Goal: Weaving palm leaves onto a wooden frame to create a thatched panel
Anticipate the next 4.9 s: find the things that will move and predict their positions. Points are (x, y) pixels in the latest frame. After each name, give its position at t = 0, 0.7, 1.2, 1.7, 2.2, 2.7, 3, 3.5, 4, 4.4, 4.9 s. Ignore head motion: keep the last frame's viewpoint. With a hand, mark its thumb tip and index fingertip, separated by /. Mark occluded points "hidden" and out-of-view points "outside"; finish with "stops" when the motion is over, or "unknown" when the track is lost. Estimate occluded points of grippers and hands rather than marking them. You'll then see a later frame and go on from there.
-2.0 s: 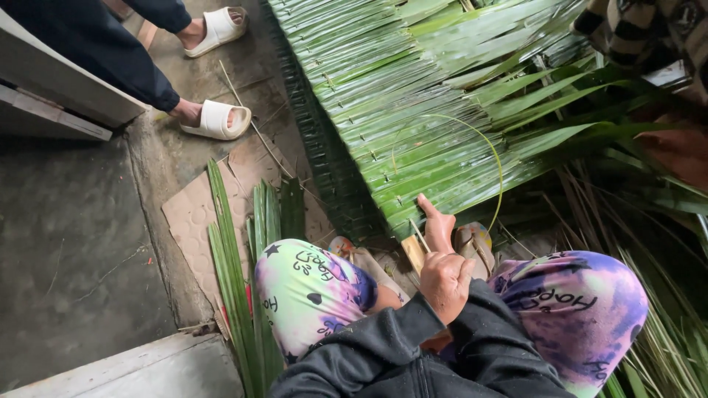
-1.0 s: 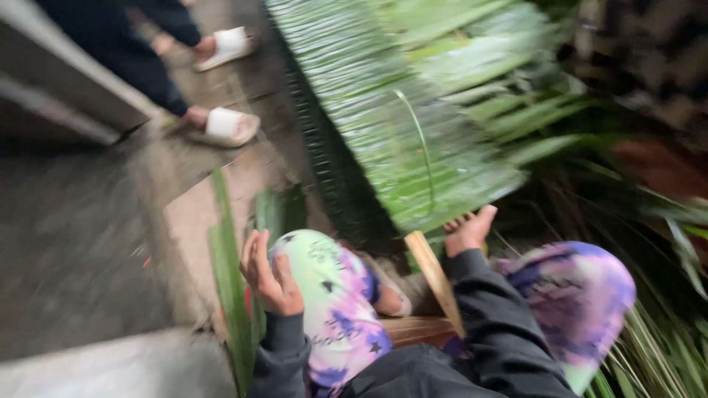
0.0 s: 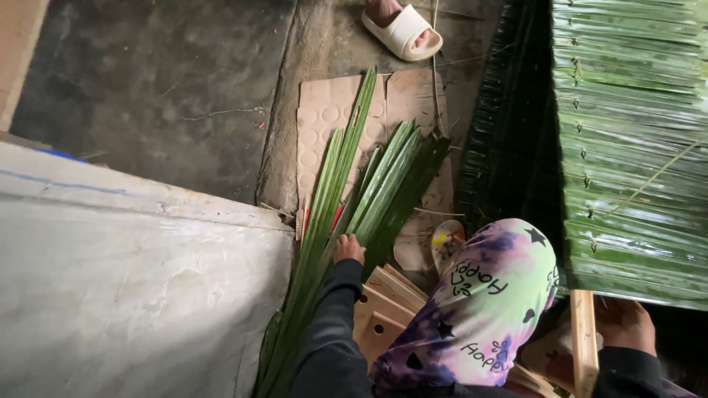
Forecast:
thatched palm panel on wooden slat: (642, 138) (663, 142) (668, 141) (667, 142) (660, 139) outside (676, 109) (664, 96) (679, 96) stops
pair of long green palm leaves: hidden (348, 221) (342, 225) (349, 226) (353, 220) (364, 219) (368, 215) (532, 207) (609, 261) (602, 260) (568, 250)
left hand: (362, 246)/(352, 237) (345, 246)/(335, 241) (337, 253)/(327, 247) (350, 253)/(333, 254) (352, 249)/(345, 239) (359, 246)/(355, 234) (372, 243)/(361, 233) (489, 237)/(484, 214) (577, 261)/(591, 252) (592, 255)/(609, 235) (568, 239)/(583, 224)
right hand: (625, 294)/(610, 288) (675, 316)/(660, 297) (681, 323)/(668, 308) (688, 325)/(682, 317) (687, 326)/(687, 321) (644, 319)/(623, 319) (597, 267)/(584, 271) (580, 288)/(595, 272) (665, 296)/(682, 279) (657, 279)/(655, 273) (652, 284)/(646, 281)

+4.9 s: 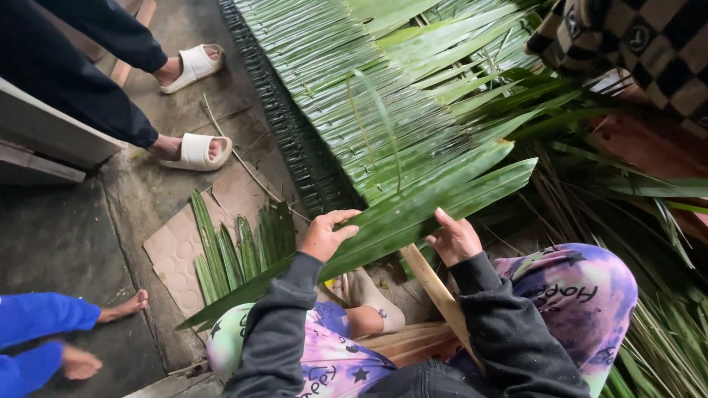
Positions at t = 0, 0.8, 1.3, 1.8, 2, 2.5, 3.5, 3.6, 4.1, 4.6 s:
pair of long green palm leaves: (371, 235) (378, 238) (383, 246) (384, 236) (384, 235) (383, 238) (380, 240) stops
left hand: (357, 232)/(359, 214) (364, 240)/(365, 222) (374, 244)/(374, 233) (379, 231)/(375, 223) (377, 232)/(373, 225) (375, 236)/(373, 228) (371, 239)/(371, 227) stops
right hand: (438, 215)/(439, 213) (424, 214)/(425, 216) (427, 216)/(438, 220) (427, 201)/(441, 207) (410, 217)/(423, 223) (417, 212)/(429, 217) (401, 219)/(412, 227) stops

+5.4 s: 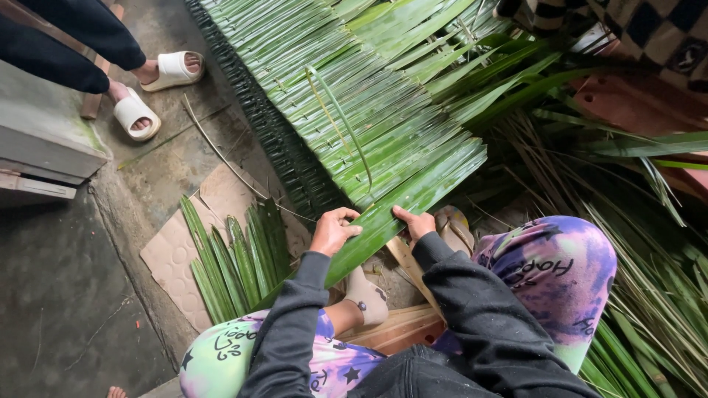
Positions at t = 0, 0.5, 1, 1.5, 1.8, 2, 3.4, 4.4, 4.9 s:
pair of long green palm leaves: (371, 230) (371, 231) (373, 229) (372, 231) (373, 231) (374, 231) (397, 217) (420, 197) (431, 200)
left hand: (359, 233)/(359, 220) (359, 233)/(359, 220) (360, 233)/(360, 220) (360, 234)/(360, 220) (361, 233)/(361, 220) (362, 232)/(361, 220) (384, 212)/(377, 215) (392, 203)/(382, 205) (392, 205)/(383, 206)
right hand: (390, 205)/(401, 211) (390, 206)/(401, 211) (393, 205)/(404, 211) (392, 206)/(406, 214) (391, 206)/(405, 214) (391, 205)/(406, 214) (400, 204)/(412, 210) (432, 155)/(444, 173) (446, 163)/(467, 181)

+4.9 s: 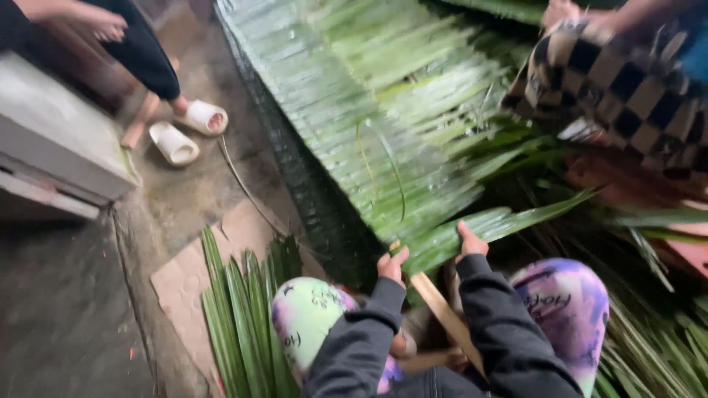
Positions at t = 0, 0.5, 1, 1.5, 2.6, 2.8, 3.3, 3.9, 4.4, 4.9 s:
thatched palm panel on wooden slat: (348, 133) (348, 133) (358, 129) (356, 133) (356, 136) (355, 134) (356, 133) (359, 135) (364, 135) (366, 135)
pair of long green palm leaves: (442, 243) (444, 248) (437, 233) (431, 229) (430, 230) (431, 230) (434, 229) stops
thin green stitching strip: (367, 122) (367, 122) (367, 122) (367, 122) (367, 122) (367, 122) (367, 122) (367, 122) (347, 111) (349, 129)
left hand: (406, 244)/(395, 245) (393, 240)/(400, 248) (394, 237)/(400, 248) (384, 236)/(389, 247) (391, 231)/(383, 234) (398, 228)/(387, 230) (400, 227)/(385, 231) (364, 212)/(353, 206) (369, 182)/(365, 183) (354, 158)/(354, 161)
right hand: (459, 210)/(475, 229) (467, 220)/(479, 246) (458, 201)/(470, 221) (450, 197)/(457, 215) (441, 197)/(461, 218) (439, 197)/(456, 216) (423, 210)/(426, 216) (403, 223)/(417, 232) stops

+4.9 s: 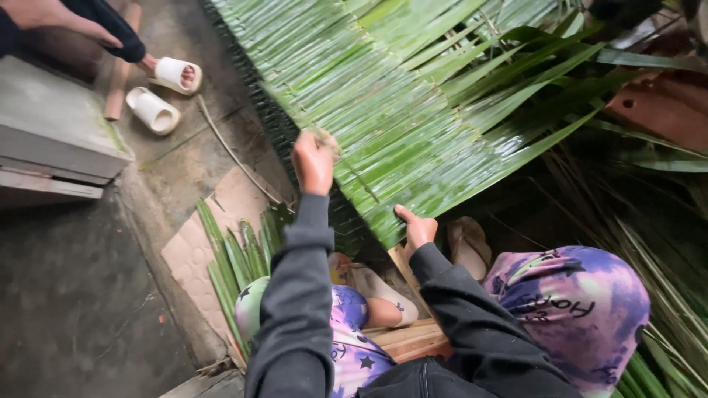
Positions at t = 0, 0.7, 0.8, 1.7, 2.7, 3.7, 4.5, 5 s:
thatched palm panel on wooden slat: (345, 108) (356, 110) (356, 110) (352, 112) (355, 110) (354, 110) (357, 114) (358, 114)
thin green stitching strip: (299, 124) (306, 196) (298, 192) (327, 170) (320, 143) (353, 176) (366, 181) (367, 180)
left hand: (331, 140)/(331, 143) (379, 217)/(373, 220) (380, 216)/(374, 219) (389, 214)/(380, 220) (372, 218)/(376, 215) (373, 241)/(372, 235) (386, 243)/(390, 244) (383, 233)/(388, 226)

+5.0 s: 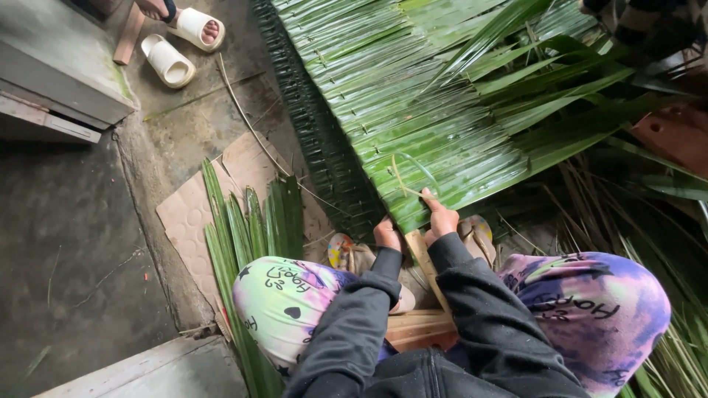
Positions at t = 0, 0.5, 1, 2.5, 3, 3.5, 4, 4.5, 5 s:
thatched palm panel on wooden slat: (389, 94) (389, 98) (386, 99) (382, 99) (383, 100) (384, 98) (384, 93) (376, 84) (387, 83)
thin green stitching strip: (397, 155) (398, 163) (395, 159) (393, 157) (398, 155) (394, 155) (392, 153) (405, 178) (396, 147)
left hand: (396, 216)/(402, 210) (403, 219)/(407, 217) (400, 224)/(408, 219) (403, 222)/(408, 220) (397, 226)/(405, 222) (401, 222)/(406, 221) (397, 207)/(398, 208) (410, 196)/(411, 205) (345, 63)/(339, 70)

